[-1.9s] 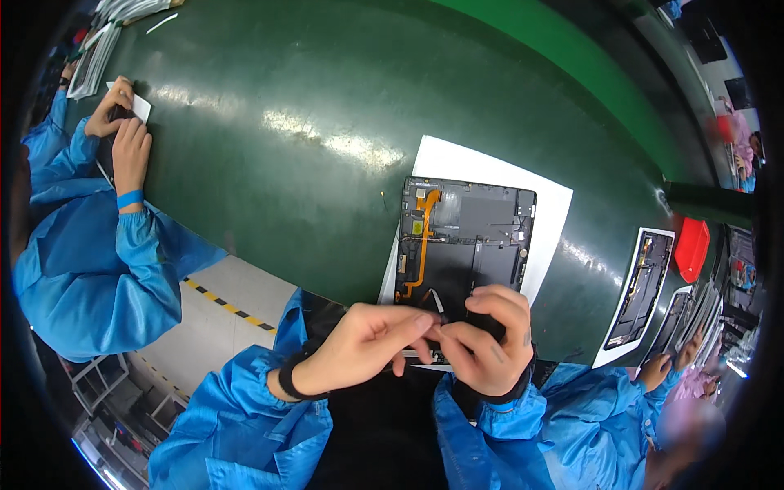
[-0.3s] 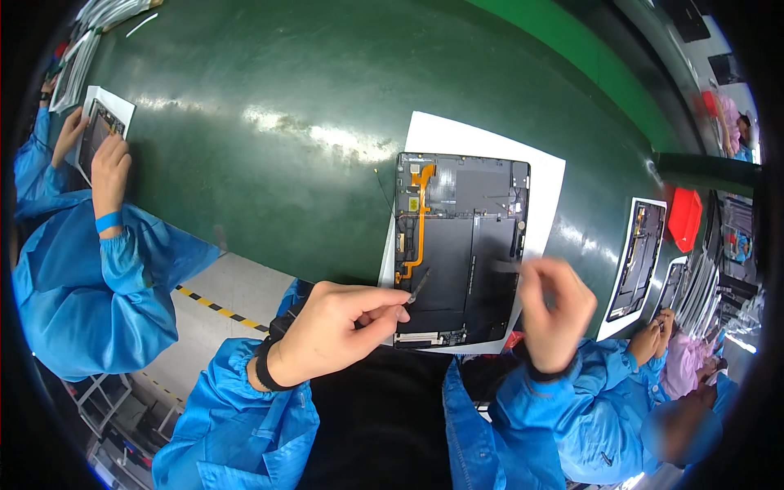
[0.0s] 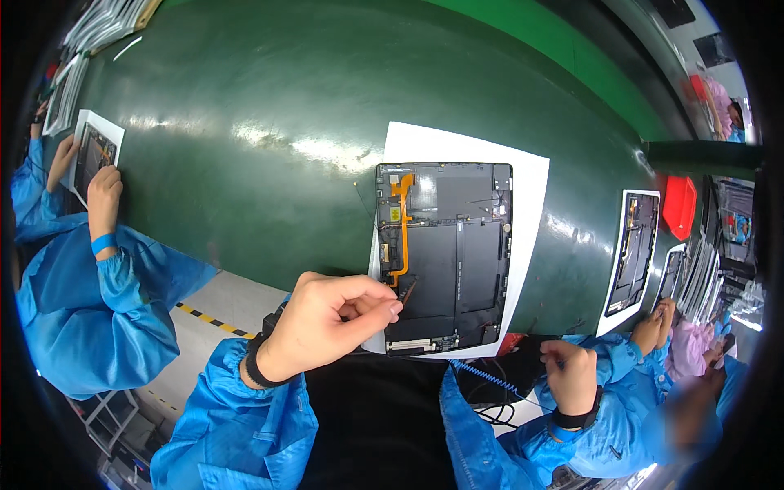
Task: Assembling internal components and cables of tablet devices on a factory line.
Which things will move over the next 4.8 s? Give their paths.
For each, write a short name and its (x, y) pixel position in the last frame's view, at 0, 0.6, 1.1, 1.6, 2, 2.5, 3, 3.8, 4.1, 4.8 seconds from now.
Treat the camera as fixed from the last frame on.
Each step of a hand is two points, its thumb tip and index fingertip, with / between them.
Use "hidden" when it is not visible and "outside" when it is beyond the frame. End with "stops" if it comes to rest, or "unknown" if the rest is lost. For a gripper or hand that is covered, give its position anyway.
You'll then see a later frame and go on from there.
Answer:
black tablet housing: (443, 255) (443, 255) (443, 255) (443, 255) (443, 255) (443, 255) (460, 240) (452, 255) stops
thin copper flex cable: (407, 294) (411, 289) (426, 270) (426, 266) (427, 265) (427, 262) (429, 258) (427, 270) stops
left hand: (394, 313)/(394, 306) (409, 312)/(411, 285) (388, 325)/(408, 287) (397, 330)/(423, 283) unknown
right hand: (546, 359)/(549, 352) (439, 287)/(438, 275) (452, 243)/(457, 233) (455, 231)/(457, 225) (457, 232)/(458, 224) (456, 229)/(460, 224) (409, 328)/(413, 315) (351, 389)/(359, 364) (397, 378)/(381, 372) (358, 412)/(322, 368)

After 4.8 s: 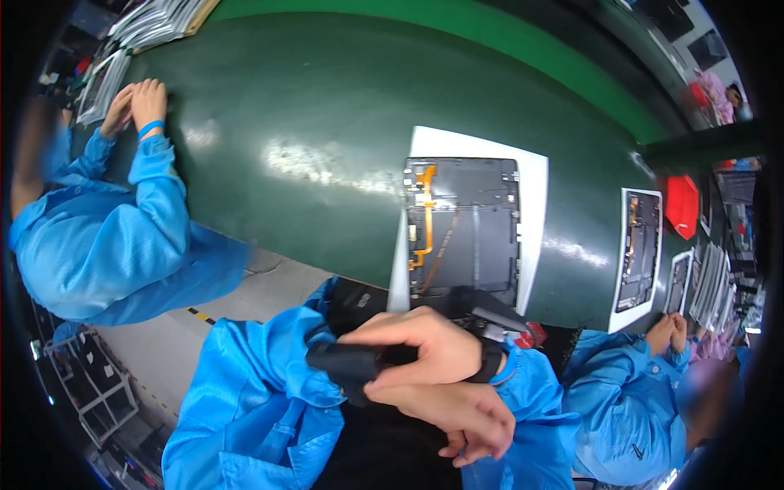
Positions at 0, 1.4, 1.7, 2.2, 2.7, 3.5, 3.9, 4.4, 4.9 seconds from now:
black flex cable: (477, 251) (484, 296) (488, 312) (483, 314) (482, 320) (476, 332) (485, 330) (476, 264) (471, 262)
long white backing strip: hidden (481, 291) (487, 302) (477, 299) (476, 302) (574, 344) hidden hidden hidden
left hand: (507, 448)/(494, 464) (479, 315)/(493, 305) (471, 335)/(489, 319) (469, 338)/(479, 328) (467, 344)/(480, 332) (442, 363)/(458, 355) (472, 360)/(487, 330) (441, 338)/(461, 299) (443, 345)/(472, 314)
right hand: (372, 387)/(340, 338) (482, 347)/(482, 329) (485, 334)/(489, 316) (484, 336)/(489, 317) (487, 329)/(491, 322) (576, 359)/(577, 347) (508, 321)/(503, 303) (485, 224)/(487, 213) (481, 220)/(482, 215)

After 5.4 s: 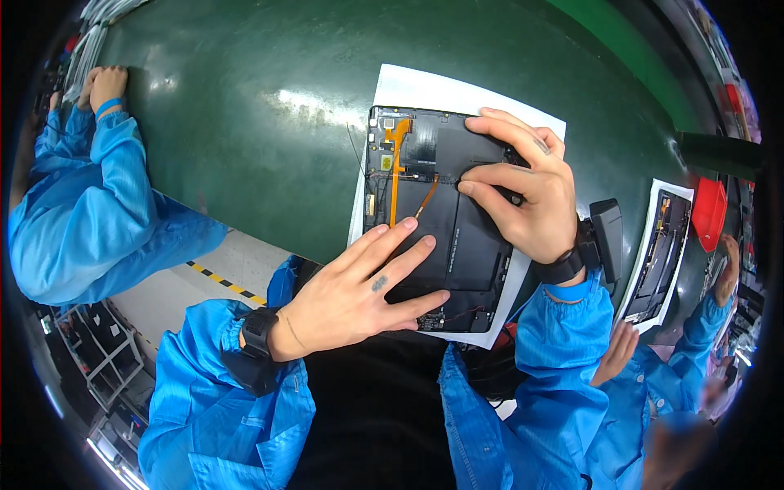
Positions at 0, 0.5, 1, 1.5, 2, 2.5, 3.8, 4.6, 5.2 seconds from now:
black tablet housing: (441, 216) (441, 216) (441, 216) (441, 216) (446, 225) (444, 243) (265, 65) stops
white protective sheet: (452, 206) (452, 206) (452, 206) (452, 206) (454, 219) (450, 239) (278, 61) stops
black tablet housing: (658, 256) (658, 256) (658, 256) (658, 256) (658, 256) (658, 256) (645, 254) (458, 278) (458, 272)
white protective sheet: (655, 260) (655, 260) (655, 260) (655, 260) (655, 260) (655, 260) (644, 253) (457, 279) (455, 270)
thin copper flex cable: (418, 214) (418, 214) (418, 214) (418, 214) (418, 214) (412, 241) hidden (229, 63) (229, 63)
black flex cable: (453, 246) (454, 245) (453, 246) (454, 242) (456, 236) (458, 263) (263, 76) stops
thin copper flex cable: hidden hidden hidden hidden hidden hidden (626, 254) (424, 277) (430, 273)
black flex cable: hidden hidden hidden hidden hidden hidden (649, 270) (462, 306) (479, 267)
left hand: (411, 334)/(448, 304) (416, 327)/(445, 288) (429, 292)/(458, 246) (440, 261)/(462, 206) (344, 283)/(343, 287) (380, 290)/(387, 292) (540, 298)/(546, 264) (367, 301)/(370, 271) (406, 348)/(417, 319)
right hand: (475, 193)/(473, 185) (474, 191)/(472, 185) (475, 192)/(472, 185) (474, 188)/(473, 175) (509, 147)/(504, 133) (541, 171)/(537, 159) (598, 309)/(607, 313) (465, 248)/(473, 234) (469, 253)/(472, 247)

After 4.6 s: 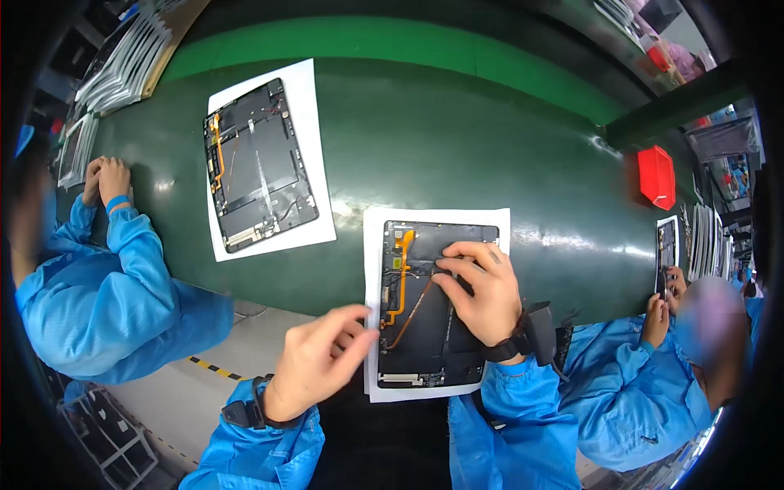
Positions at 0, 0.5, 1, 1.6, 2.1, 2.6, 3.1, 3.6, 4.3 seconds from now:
thin copper flex cable: (413, 312) (416, 307) (413, 336) (409, 337) (410, 333) (401, 336) (404, 334) (404, 330) (415, 310)
left hand: (372, 339)/(369, 315) (413, 371)/(416, 346) (412, 351)/(427, 345) (402, 353)/(410, 342) (402, 362)/(412, 346) (386, 365)/(388, 354) (398, 356)/(394, 351) (389, 341)/(395, 318) (391, 351)/(408, 326)
right hand: (439, 283)/(442, 269) (443, 284)/(443, 278) (424, 362)/(418, 348) (418, 350)/(417, 337) (426, 345)/(424, 335) (517, 333)/(520, 329) (456, 358)/(457, 336) (436, 326)/(433, 311) (440, 281)/(447, 278)

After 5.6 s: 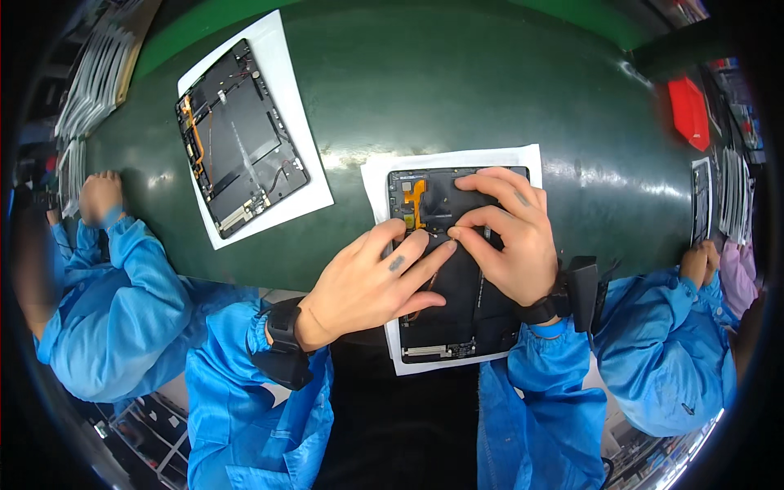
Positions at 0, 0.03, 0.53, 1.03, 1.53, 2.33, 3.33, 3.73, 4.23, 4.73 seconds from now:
black flex cable: (480, 290) (480, 290) (480, 290) (479, 288) (450, 328) (463, 311) (469, 321) (457, 291) (456, 352) (444, 371)
long white backing strip: hidden hidden hidden (485, 262) (460, 317) (460, 288) (467, 288) (460, 261) (489, 304) (556, 286)
left hand: (432, 307)/(449, 253) (433, 306)/(450, 251) (448, 299)/(457, 236) (446, 329)/(450, 308) (439, 345)/(450, 328) (432, 324)/(443, 308) (441, 316)/(449, 300) (439, 317)/(443, 302) (435, 342)/(437, 340) (432, 380)/(425, 376)
right hand: (465, 235)/(472, 231) (467, 234)/(474, 230) (484, 274)/(492, 261) (488, 248)/(498, 237) (465, 344)/(456, 334) (446, 315)/(446, 297) (452, 310)/(459, 304) (452, 269)/(447, 246) (509, 296)/(517, 294) (583, 284)/(588, 280)

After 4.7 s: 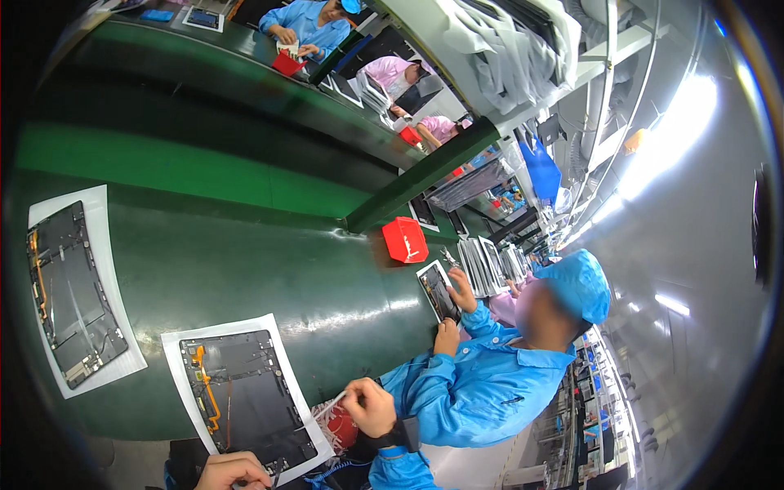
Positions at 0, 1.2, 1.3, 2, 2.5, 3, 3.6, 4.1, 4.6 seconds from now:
black flex cable: (270, 472) (289, 442) (282, 431) (261, 412) stops
left hand: (270, 488)/(263, 487) (277, 471)/(262, 439) (274, 474)/(260, 441) (270, 476)/(267, 446) (277, 484)/(281, 449) (278, 484)/(282, 447) (274, 474)/(276, 442) (252, 418)/(251, 384) outside/(224, 485)
right hand: (348, 395)/(351, 391) (302, 431)/(304, 426) (291, 412)/(292, 407) (256, 376)/(256, 367) (256, 374)/(254, 367) (256, 376)/(254, 367) (257, 374)/(255, 366) (253, 369)/(252, 363) (250, 376)/(245, 348)

